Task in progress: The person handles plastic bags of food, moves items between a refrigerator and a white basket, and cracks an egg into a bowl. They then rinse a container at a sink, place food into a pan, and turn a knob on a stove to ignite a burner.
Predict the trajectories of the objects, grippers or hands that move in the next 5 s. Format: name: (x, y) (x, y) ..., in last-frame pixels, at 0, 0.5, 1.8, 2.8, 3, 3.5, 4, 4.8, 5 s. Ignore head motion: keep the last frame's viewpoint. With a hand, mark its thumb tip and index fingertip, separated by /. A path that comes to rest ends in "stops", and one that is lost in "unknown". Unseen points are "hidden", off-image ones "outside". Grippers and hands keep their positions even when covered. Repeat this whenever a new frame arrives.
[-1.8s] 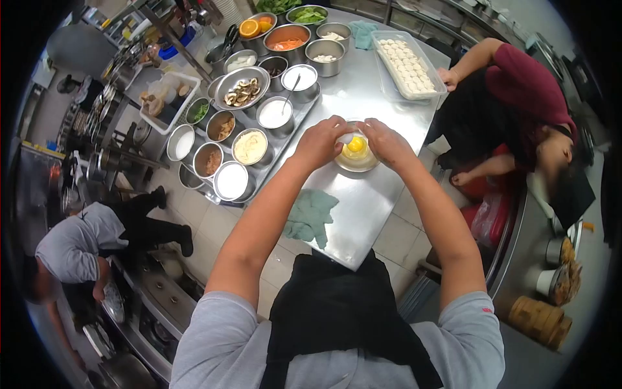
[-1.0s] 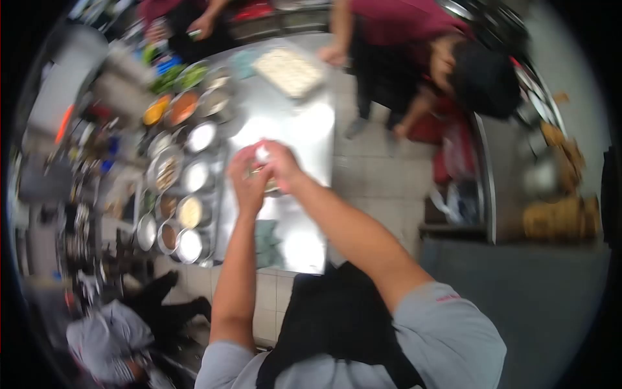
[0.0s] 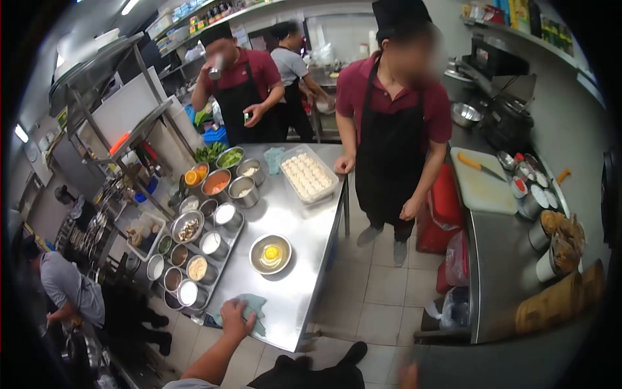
green cleaning cloth: (246, 311) (230, 309) (238, 305) stops
gray refrigerator door: (496, 365) hidden hidden (562, 211) (521, 317) hidden hidden outside outside
clear plastic food container with sticker: hidden hidden hidden hidden hidden hidden hidden (326, 377) (297, 313)
translucent plastic container lid: hidden hidden hidden hidden hidden hidden hidden (326, 372) (295, 307)
left hand: (253, 312)/(247, 301) (246, 321)/(243, 314) unknown

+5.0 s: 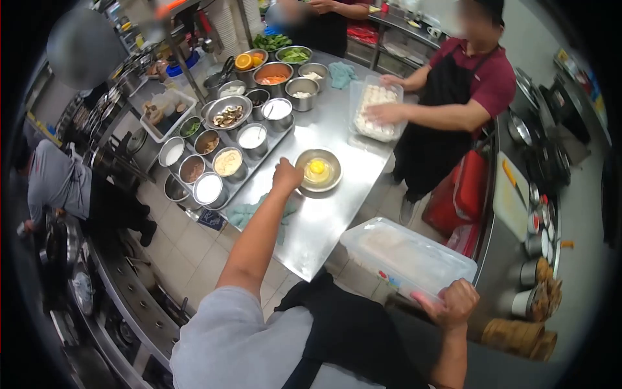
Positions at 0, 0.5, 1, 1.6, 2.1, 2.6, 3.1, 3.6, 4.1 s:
steel bowl with raw egg: (318, 170) (294, 173) (276, 182) stops
clear plastic food container with sticker: (406, 261) (381, 191) (381, 156) (369, 147) (359, 157) (362, 150) (360, 153) (359, 155) (366, 150)
translucent plastic container lid: (410, 254) (381, 182) (384, 149) (375, 142) (367, 150) (372, 139) (370, 144) (368, 145) (373, 143)
left hand: (299, 166)/(287, 157) (272, 173)/(270, 167) (253, 186)/(249, 179) (324, 177)/(309, 171) (344, 179)/(326, 175) (373, 154)/(355, 141) (373, 154)/(352, 144) (375, 149)/(359, 135) (360, 152)/(346, 139)
right hand: (417, 294)/(446, 299) (409, 220)/(434, 207) (401, 189)/(414, 185) (383, 185)/(390, 178) (402, 162)/(406, 159) (399, 162)/(402, 162) (397, 164)/(405, 163) (394, 164)/(404, 166) (397, 149)/(405, 152)

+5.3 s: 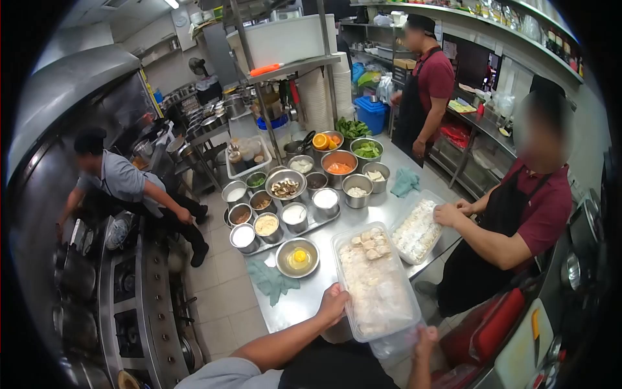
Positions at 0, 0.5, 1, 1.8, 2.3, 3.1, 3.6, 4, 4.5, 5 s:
clear plastic food container with sticker: (376, 282) (368, 275) (360, 272) stops
translucent plastic container lid: (397, 340) (364, 282) hidden hidden hidden hidden hidden hidden hidden hidden
thin clear plastic sheet: (379, 292) (379, 292) (379, 292) (361, 269) (358, 238) (389, 242) (381, 233) (373, 230) (367, 227) (379, 233)
left hand: (347, 292)/(351, 283) (349, 282)/(350, 280) (344, 259)/(333, 262) (343, 244)/(342, 236) (352, 249)/(355, 234) (344, 228)/(348, 225) (341, 227)/(345, 223) (344, 226)/(344, 222) (344, 228)/(343, 223) (349, 227)/(344, 221)
right hand: (422, 324)/(425, 327) (404, 293)/(394, 290) (416, 283)/(416, 283) (388, 277)/(385, 275) (387, 245)/(382, 240) (369, 239)/(368, 248) (364, 231)/(362, 239) (359, 226)/(358, 234) stops

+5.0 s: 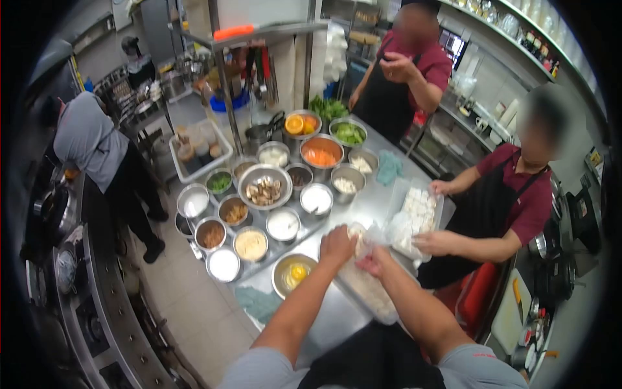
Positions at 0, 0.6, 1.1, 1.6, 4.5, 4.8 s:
thin clear plastic sheet: (391, 236) (377, 233) (368, 220) hidden hidden hidden
right hand: (365, 234)/(360, 238) (366, 233)/(364, 241) (352, 230)/(346, 234) (371, 235)/(361, 232) unknown

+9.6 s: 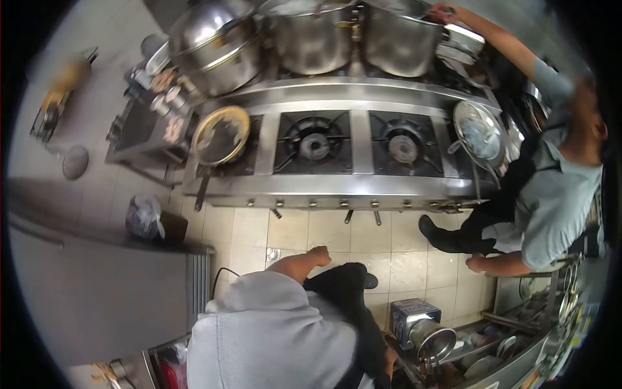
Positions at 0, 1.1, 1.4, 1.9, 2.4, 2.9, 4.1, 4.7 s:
steel cup of white starch: hidden outside outside (421, 379) (424, 315) (178, 132) (145, 103) (153, 106)
chrome faucet handle: hidden hidden hidden hidden hidden (125, 88) (148, 86) (148, 82)
left hand: (327, 256)/(324, 252) (352, 225)/(351, 227) (362, 244)/(361, 243) (229, 255)/(239, 253) (126, 157)/(130, 159) (123, 161)/(125, 163) (149, 85)/(152, 87) (151, 82)/(151, 85)
right hand: (380, 346)/(383, 346) outside outside outside (402, 325)/(403, 320) (174, 141)/(179, 144) (145, 103)/(147, 107) (154, 108)/(155, 110)

